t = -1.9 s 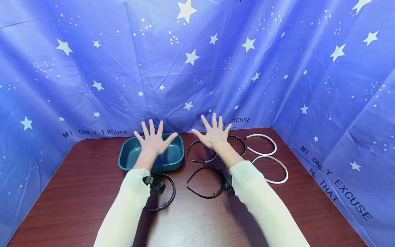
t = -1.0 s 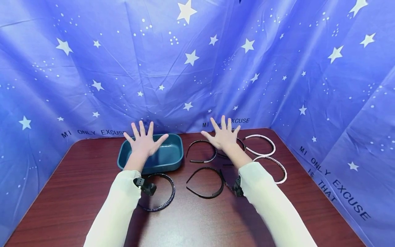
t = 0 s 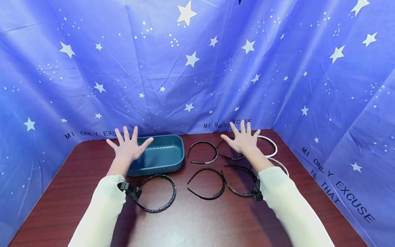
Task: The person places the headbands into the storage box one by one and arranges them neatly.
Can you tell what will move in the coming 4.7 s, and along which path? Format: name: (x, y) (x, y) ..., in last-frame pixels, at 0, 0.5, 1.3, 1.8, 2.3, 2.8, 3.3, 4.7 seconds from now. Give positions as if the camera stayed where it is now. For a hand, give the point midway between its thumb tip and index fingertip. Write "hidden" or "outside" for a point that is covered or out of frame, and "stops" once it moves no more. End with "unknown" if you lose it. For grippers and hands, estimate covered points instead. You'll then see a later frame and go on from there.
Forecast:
left hand: (145, 133) (135, 137) (124, 142) (124, 148) (125, 150) stops
right hand: (230, 129) (240, 130) (262, 139) (271, 149) (280, 158) (281, 162) (281, 164) (287, 160)

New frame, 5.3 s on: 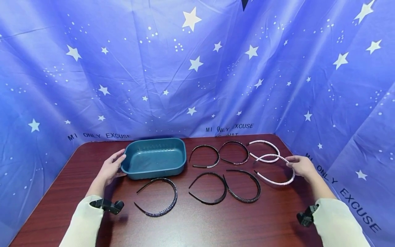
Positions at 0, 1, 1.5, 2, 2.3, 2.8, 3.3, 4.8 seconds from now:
white toothed headband: (275, 169) (264, 164) (256, 160) (248, 158) (244, 157) (238, 155) (233, 153) (213, 150)
right hand: (291, 163) (279, 157) (271, 154) (263, 151) (259, 150) (253, 148) (248, 146) (229, 143)

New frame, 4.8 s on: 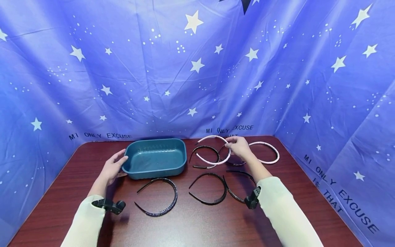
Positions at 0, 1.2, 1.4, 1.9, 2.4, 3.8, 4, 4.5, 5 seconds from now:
white toothed headband: (214, 150) (198, 149) (195, 149) (188, 151) (180, 151) (168, 152) (167, 154) (164, 156) (161, 158)
right hand: (229, 143) (212, 142) (210, 142) (202, 143) (195, 144) (182, 143) (180, 145) (176, 148) (173, 150)

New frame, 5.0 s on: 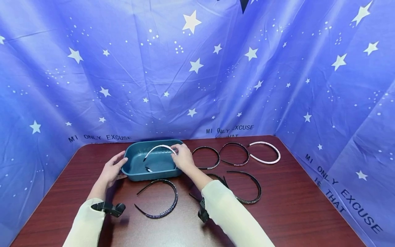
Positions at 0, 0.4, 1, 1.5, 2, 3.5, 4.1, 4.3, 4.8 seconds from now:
right hand: (173, 151) (174, 152) (175, 152) (175, 152) (173, 151) (180, 154) (190, 157) (193, 158) (203, 161)

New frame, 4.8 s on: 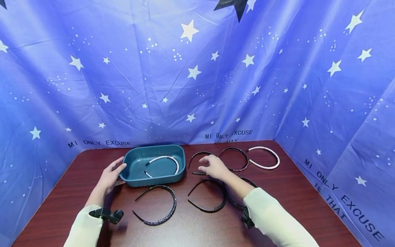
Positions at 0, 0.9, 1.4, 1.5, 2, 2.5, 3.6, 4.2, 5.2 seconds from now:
right hand: (202, 166) (219, 169) (232, 171) (234, 172) (243, 177) (250, 183) (256, 189) (258, 187) (260, 177)

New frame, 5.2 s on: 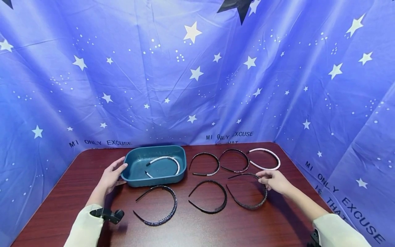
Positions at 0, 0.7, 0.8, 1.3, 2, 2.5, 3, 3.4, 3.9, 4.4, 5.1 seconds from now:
black patterned headband: (248, 191) (243, 185) (242, 184) (236, 179) (230, 177) (226, 175) (222, 171) (217, 170) (211, 169) (208, 169) (202, 169)
right hand: (261, 179) (257, 174) (256, 173) (250, 169) (244, 167) (241, 165) (237, 160) (231, 159) (225, 158) (223, 158) (215, 157)

